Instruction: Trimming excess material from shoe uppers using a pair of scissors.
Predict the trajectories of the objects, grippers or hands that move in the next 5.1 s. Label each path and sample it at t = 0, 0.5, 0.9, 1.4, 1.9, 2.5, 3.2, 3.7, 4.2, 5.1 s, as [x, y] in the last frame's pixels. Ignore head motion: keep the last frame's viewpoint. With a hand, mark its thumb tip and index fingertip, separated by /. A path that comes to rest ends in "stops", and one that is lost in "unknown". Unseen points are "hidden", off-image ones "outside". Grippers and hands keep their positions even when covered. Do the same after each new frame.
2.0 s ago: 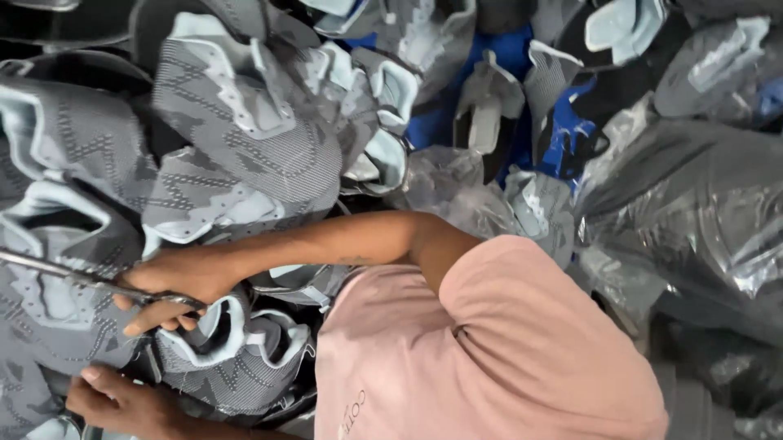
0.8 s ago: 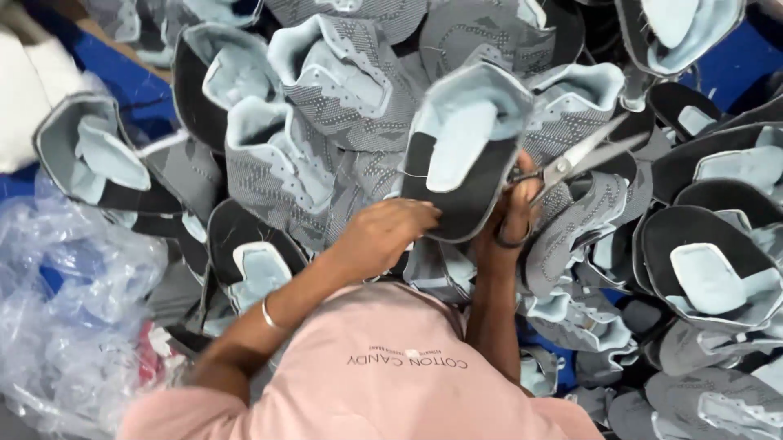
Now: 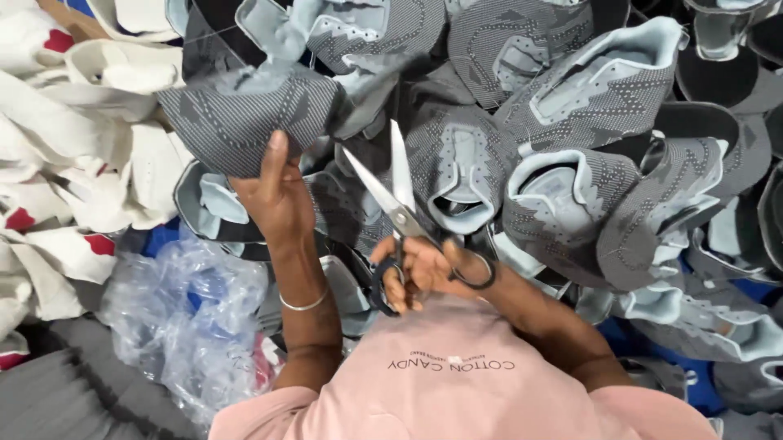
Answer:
metal scissors with black handles: [406, 224] [431, 215] [524, 162] [494, 153] [532, 168] [503, 224] [498, 240] [498, 235] [501, 234] [521, 239]
grey knit shoe upper with light blue lining: [254, 120] [257, 140] [447, 169] [416, 162] [453, 154] [448, 154] [448, 162] [452, 163] [451, 162] [460, 181]
left hand: [279, 141]/[230, 113] [313, 215]/[279, 187] [415, 231]/[446, 198] [389, 176]/[354, 129] [445, 170]/[435, 127] [430, 184]/[434, 160] [424, 183]/[422, 182] [430, 188]/[424, 184] [426, 190]/[426, 186] [464, 173]/[459, 126]
right hand: [457, 242]/[374, 260] [478, 231]/[401, 250] [491, 203]/[482, 163] [455, 199]/[457, 163] [490, 197]/[498, 182] [514, 256]/[495, 258] [528, 256]/[502, 275] [542, 237]/[509, 273] [542, 233]/[512, 269] [536, 284]/[525, 285]

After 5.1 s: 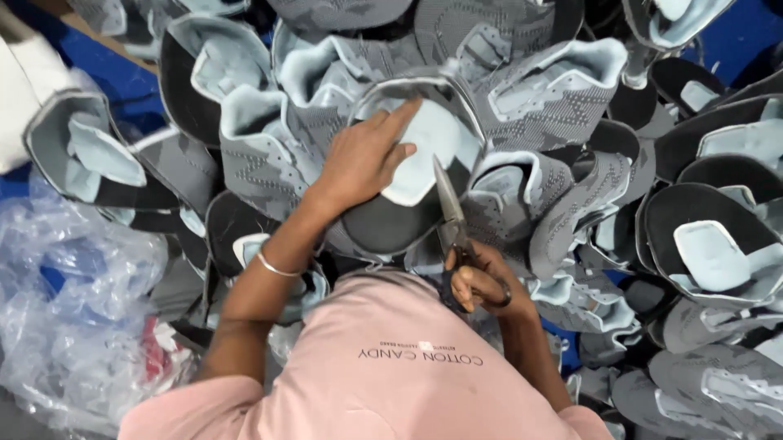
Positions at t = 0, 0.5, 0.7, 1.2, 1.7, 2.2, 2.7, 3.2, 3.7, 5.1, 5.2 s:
metal scissors with black handles: [454, 224] [441, 225] [444, 223] [446, 216] [441, 217] [438, 231] [435, 229] [464, 228] [454, 206] [444, 198] [425, 201]
grey knit shoe upper with light blue lining: [410, 159] [381, 177] [379, 176] [387, 175] [386, 175] [376, 172] [379, 176] [376, 169] [379, 154] [323, 218] [336, 218]
left hand: [411, 149]/[415, 97] [383, 167]/[387, 152] [385, 164]/[381, 159] [405, 167]/[391, 165] [392, 180]/[389, 175] [370, 157]/[370, 159] [384, 173]/[383, 169] [247, 96]/[236, 71] [374, 172]/[341, 174] [356, 107]/[374, 88] [355, 108]/[370, 90]
right hand: [463, 269]/[450, 267] [470, 251]/[441, 265] [479, 246]/[447, 266] [478, 237]/[446, 257] [479, 233]/[443, 258] [478, 258]/[439, 270] [481, 239]/[434, 269] [502, 280]/[455, 274] [440, 238]/[435, 232] [421, 235]/[453, 199] [426, 236]/[443, 194]

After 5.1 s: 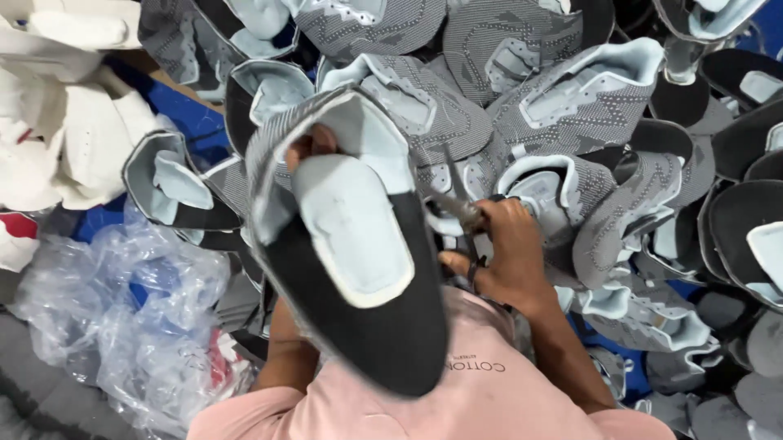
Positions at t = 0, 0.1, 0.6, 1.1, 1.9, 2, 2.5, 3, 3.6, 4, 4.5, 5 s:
metal scissors with black handles: [462, 211] [446, 216] [442, 209] [465, 210] [447, 184] [478, 198] [450, 222] [482, 190] [530, 153] [538, 148] [516, 161] [513, 163]
grey knit shoe upper with light blue lining: [349, 238] [365, 238] [366, 252] [374, 258] [354, 258] [381, 248] [291, 228] [267, 150] [412, 231] [403, 155] [401, 159] [402, 163]
left hand: [370, 139]/[386, 120] [373, 139]/[386, 121] [345, 161]/[357, 148] [400, 195]/[412, 176] [403, 212]/[414, 191] [403, 211]/[412, 189] [399, 195]/[404, 177] [405, 214]/[412, 203] [375, 219]/[380, 184] [317, 156]/[308, 127] [421, 183]/[422, 175] [445, 178]/[434, 144]
right hand: [444, 249]/[470, 212] [451, 249]/[462, 208] [442, 230]/[453, 200] [446, 226]/[471, 228] [433, 233]/[436, 215] [443, 244]/[443, 221] [441, 246]/[458, 234] [455, 225]/[477, 211] [480, 184]/[490, 171] [491, 188]/[504, 161] [474, 199]/[491, 188] [470, 202]/[487, 190]

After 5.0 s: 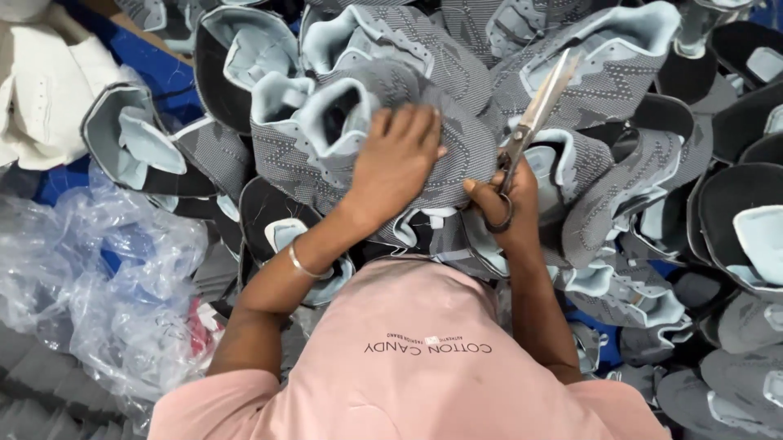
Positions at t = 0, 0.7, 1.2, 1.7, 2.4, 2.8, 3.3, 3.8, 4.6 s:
metal scissors with black handles: [519, 139] [520, 145] [487, 192] [449, 184] [464, 196] [462, 189] [460, 190] [458, 189] [455, 183]
grey knit shoe upper with light blue lining: [398, 134] [391, 135] [379, 115] [381, 115] [374, 116] [380, 112] [382, 110] [376, 107] [366, 105]
left hand: [444, 154]/[435, 115] [421, 143]/[419, 139] [386, 120]/[379, 115] [392, 125]/[380, 125] [398, 143]/[392, 126] [392, 143]/[388, 132] [289, 88]/[277, 54] [390, 106]/[389, 92] [356, 111]/[348, 110]
right hand: [469, 180]/[488, 168] [476, 184]/[488, 165] [468, 227]/[467, 204] [485, 206]/[436, 211] [495, 219]/[461, 228] [502, 196]/[467, 216] [490, 217]/[463, 228] [474, 212]/[455, 226] [468, 212]/[452, 223]

